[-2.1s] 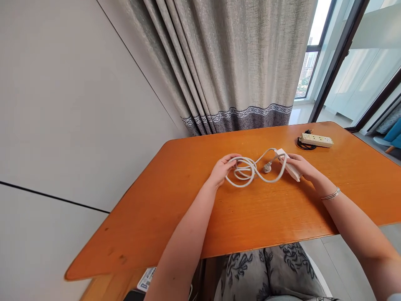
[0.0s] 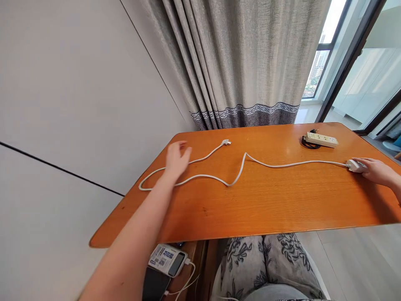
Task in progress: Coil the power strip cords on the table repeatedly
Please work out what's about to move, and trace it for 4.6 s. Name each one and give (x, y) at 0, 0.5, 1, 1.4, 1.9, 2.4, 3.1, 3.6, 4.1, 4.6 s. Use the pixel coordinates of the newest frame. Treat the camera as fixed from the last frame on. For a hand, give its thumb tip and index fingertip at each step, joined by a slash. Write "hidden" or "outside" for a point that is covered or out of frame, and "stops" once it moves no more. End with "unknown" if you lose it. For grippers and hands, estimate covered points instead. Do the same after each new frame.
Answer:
white power strip with blue sockets and white cord: (358, 166) (370, 166) (368, 169) (368, 169) (368, 169) (368, 169) (368, 169) (368, 169) (371, 171) (344, 174)
cream power strip with black cord: (321, 140) (319, 139) (310, 138) (272, 136) (330, 133) (352, 151) (345, 153) (356, 152) (359, 154) (324, 159)
left hand: (190, 150)/(188, 146) (245, 174)/(255, 159) (247, 165)/(245, 171) (266, 157)/(271, 151) unknown
right hand: (359, 172)/(351, 161) (323, 147)/(324, 138) (311, 144)/(312, 137) (271, 144)/(270, 131) (329, 142)/(330, 126) (356, 157)/(347, 148) (349, 151)/(337, 149) (257, 176)/(257, 145) (257, 161)/(256, 159) (265, 74)/(274, 93)

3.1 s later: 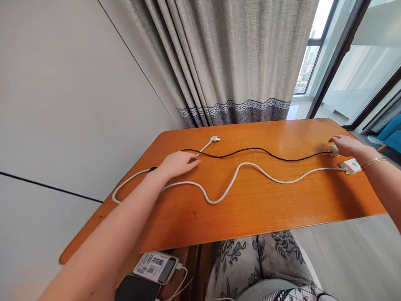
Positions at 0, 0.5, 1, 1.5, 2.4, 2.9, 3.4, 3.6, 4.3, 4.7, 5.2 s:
white power strip with blue sockets and white cord: (353, 166) (353, 166) (359, 167) (335, 172) (278, 176) (246, 159) (233, 141) (233, 144) (248, 165) (256, 171) (261, 166)
cream power strip with black cord: (336, 150) (346, 148) (348, 150) (316, 156) (271, 164) (227, 147) (220, 152) (218, 153) hidden hidden hidden
left hand: (201, 162)/(198, 165) (245, 169)/(241, 145) (239, 155)/(244, 154) (237, 141)/(234, 141) (265, 170)/(258, 169) (215, 120)/(216, 134) (197, 108)/(199, 119) (199, 109)/(201, 121) (241, 131)/(251, 142) (230, 142)/(255, 147) (265, 158)/(261, 157)
right hand: (339, 147)/(327, 145) (250, 176)/(249, 143) (249, 160)/(248, 158) (253, 66)/(264, 87) outside (302, 111)/(303, 113) (271, 142)/(268, 138) (275, 134)/(273, 133) (252, 187)/(263, 188) (258, 134)/(256, 148) (267, 117)/(271, 132)

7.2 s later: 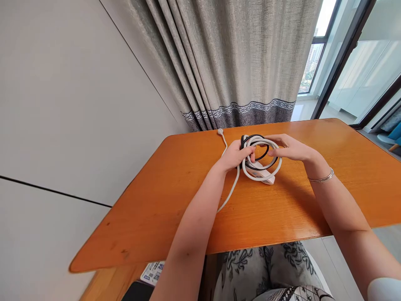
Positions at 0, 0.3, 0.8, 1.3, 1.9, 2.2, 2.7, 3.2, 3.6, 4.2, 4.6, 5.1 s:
white power strip with blue sockets and white cord: (263, 173) (263, 173) (270, 175) (277, 178) (276, 177) (272, 176) (266, 173) (268, 171) (269, 175) (274, 174) (269, 177) (267, 184)
left hand: (256, 150)/(252, 159) (256, 149)/(251, 157) (256, 150)/(254, 142) (256, 165)/(258, 167) (263, 163)/(259, 165) (263, 158)/(258, 162) (263, 147)/(260, 154) (267, 172)/(266, 132) (264, 170)/(264, 135) (266, 179)/(268, 132) (258, 172)/(261, 141) (248, 159)/(263, 146)
right hand: (264, 155)/(254, 146) (257, 144)/(255, 134) (261, 137)/(262, 130) (254, 145)/(258, 138) (255, 145)/(257, 135) (260, 145)/(258, 135) (257, 145)/(252, 141) (267, 132)/(265, 132) (264, 140)/(261, 141) (269, 130)/(267, 135) (264, 135)/(264, 139) (267, 149)/(264, 147)

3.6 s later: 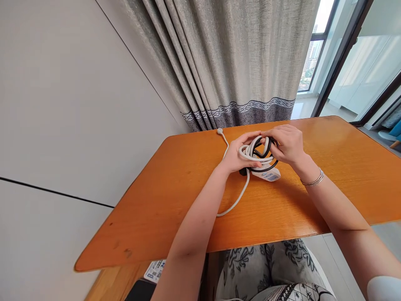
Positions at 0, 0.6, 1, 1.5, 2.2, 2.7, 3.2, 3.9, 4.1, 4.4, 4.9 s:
white power strip with blue sockets and white cord: (268, 173) (273, 173) (270, 175) hidden hidden (271, 172) (282, 164) (275, 183) (283, 180) (281, 173) (275, 184)
cream power strip with black cord: hidden hidden hidden hidden hidden (247, 165) (255, 157) (256, 169) (258, 166) (266, 161) (263, 165)
left hand: (263, 169)/(262, 134) (265, 178)/(267, 130) (257, 171)/(260, 140) (246, 158)/(262, 144) (252, 161)/(266, 143) (251, 138)/(258, 134) (234, 163)/(233, 161) (242, 131)/(247, 126) (249, 141)/(251, 127) (270, 164)/(269, 129) (269, 173)/(275, 139)
right hand: (263, 139)/(260, 140) (267, 128)/(266, 133) (263, 134)/(263, 137) (265, 147)/(262, 146) (267, 147)/(264, 144) (294, 111)/(288, 116) (304, 107)/(298, 113) (267, 126)/(267, 131) (272, 122)/(272, 121) (286, 113)/(288, 108) (290, 112)/(294, 115)

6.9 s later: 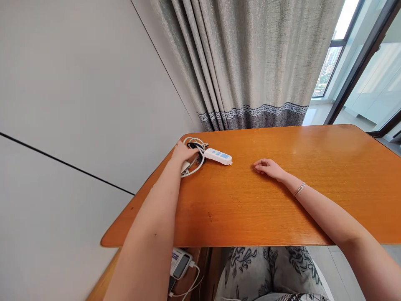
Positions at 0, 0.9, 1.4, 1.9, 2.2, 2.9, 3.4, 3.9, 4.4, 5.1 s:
white power strip with blue sockets and white cord: (218, 156) (197, 173) (197, 173) (197, 173) (197, 173) (197, 173) (197, 173) (197, 173) (197, 173) (208, 174)
cream power strip with black cord: (186, 166) (164, 177) (164, 177) (164, 177) (164, 177) (164, 177) (164, 177) (164, 177) (164, 177) (185, 164)
left hand: (199, 149)/(184, 141) (223, 163)/(221, 161) (256, 166)/(259, 160) (255, 168)/(259, 161) (254, 168)/(259, 161) (255, 168)/(259, 161) (254, 169)/(259, 161) (254, 169)/(259, 158) (207, 144)/(196, 136) (226, 147)/(218, 142)

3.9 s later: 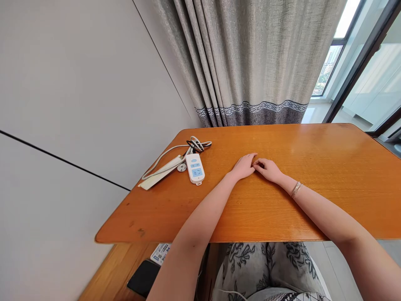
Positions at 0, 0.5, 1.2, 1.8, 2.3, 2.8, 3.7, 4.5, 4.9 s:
white power strip with blue sockets and white cord: (195, 168) (195, 168) (209, 168) (234, 180) (235, 178) (241, 179) (246, 173) (241, 175) (243, 180)
cream power strip with black cord: (161, 173) (161, 173) (183, 160) (219, 153) (219, 153) (222, 153) (226, 153) (226, 154) (220, 152)
left hand: (253, 166)/(258, 155) (205, 140)/(195, 131) (225, 144)/(217, 138) (250, 149)/(247, 144) (249, 151)/(245, 144) (254, 153)/(249, 144) (267, 165)/(267, 146) (277, 183)/(287, 175) (251, 144)/(254, 142)
right hand: (254, 166)/(253, 167) (253, 169)/(250, 169) (252, 165)/(251, 162) (263, 153)/(259, 153) (260, 154)/(262, 154) (265, 150)/(265, 152) (276, 137)/(272, 142) (280, 146)/(279, 146) (293, 166)/(288, 166)

